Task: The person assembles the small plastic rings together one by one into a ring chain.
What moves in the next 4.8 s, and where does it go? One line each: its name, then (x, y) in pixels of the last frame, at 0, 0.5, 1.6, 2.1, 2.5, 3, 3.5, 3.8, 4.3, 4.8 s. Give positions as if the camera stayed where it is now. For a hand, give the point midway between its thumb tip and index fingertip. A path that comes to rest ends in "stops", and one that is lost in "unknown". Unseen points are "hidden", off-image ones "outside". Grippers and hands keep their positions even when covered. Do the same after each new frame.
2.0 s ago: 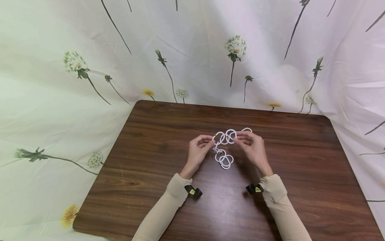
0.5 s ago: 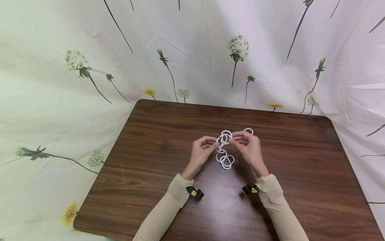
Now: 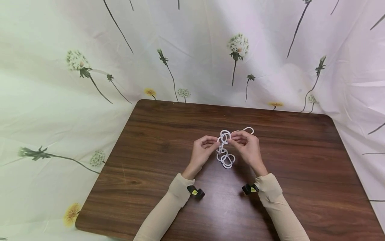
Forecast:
right hand: (222, 138) (221, 138) (219, 137) (219, 135) (218, 136) (225, 133) (237, 128) (241, 128) stops

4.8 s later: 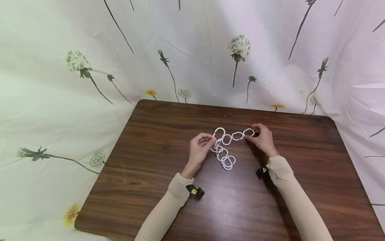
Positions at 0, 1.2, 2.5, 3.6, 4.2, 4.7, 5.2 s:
white plastic ring: (249, 133) (250, 135) (248, 139) (234, 133) (228, 132) (226, 132) (224, 132)
right hand: (242, 131) (240, 134) (244, 139) (231, 134) (226, 133) (224, 134) (222, 135)

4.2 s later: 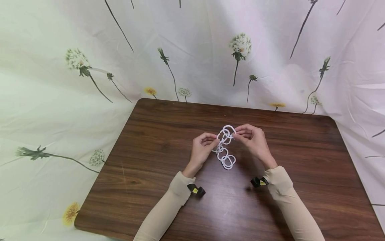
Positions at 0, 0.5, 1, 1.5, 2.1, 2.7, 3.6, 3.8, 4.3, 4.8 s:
white plastic ring: (229, 132) (227, 132) (224, 132) (223, 132) (223, 131) (224, 130) (219, 130) stops
right hand: (226, 133) (224, 134) (222, 134) (221, 135) (220, 133) (220, 132) (223, 129) (228, 127) (232, 128) (233, 131)

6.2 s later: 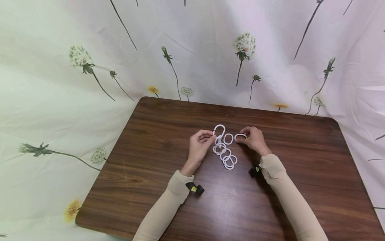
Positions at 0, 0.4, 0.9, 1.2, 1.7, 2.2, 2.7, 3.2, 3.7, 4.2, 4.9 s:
white plastic ring: (241, 137) (241, 137) (242, 141) (242, 137) (241, 132) (238, 128) (234, 128) (229, 129) (227, 129) stops
left hand: (207, 135) (207, 135) (208, 135) (209, 135) (211, 134) (212, 134) (212, 134) (213, 135) stops
right hand: (230, 137) (231, 136) (236, 137) (237, 136) (237, 132) (234, 128) (230, 128) (227, 130) (224, 130) stops

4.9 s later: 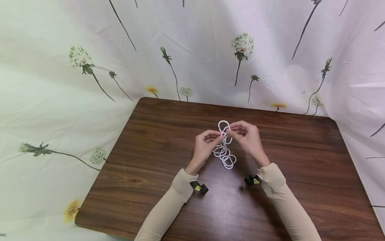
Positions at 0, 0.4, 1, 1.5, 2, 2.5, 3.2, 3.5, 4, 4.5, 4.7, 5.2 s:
left hand: (215, 136) (213, 134) (212, 132) (212, 131) (211, 131) (210, 130) (207, 132) stops
right hand: (221, 129) (220, 129) (219, 131) (225, 126) (228, 130) (226, 135) (221, 136) (220, 137) (219, 138) (221, 138) (223, 137) (228, 133)

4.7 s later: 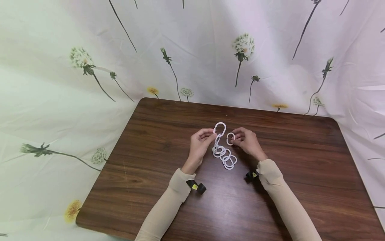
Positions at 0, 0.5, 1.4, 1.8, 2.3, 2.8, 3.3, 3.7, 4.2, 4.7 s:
white plastic ring: (231, 139) (234, 136) (235, 129) (232, 129) (227, 130) (226, 131) (226, 131) (224, 130) (227, 125) (230, 119)
right hand: (224, 137) (228, 134) (230, 126) (227, 127) (223, 129) (222, 130) (222, 131) (220, 130) (221, 124) (224, 119)

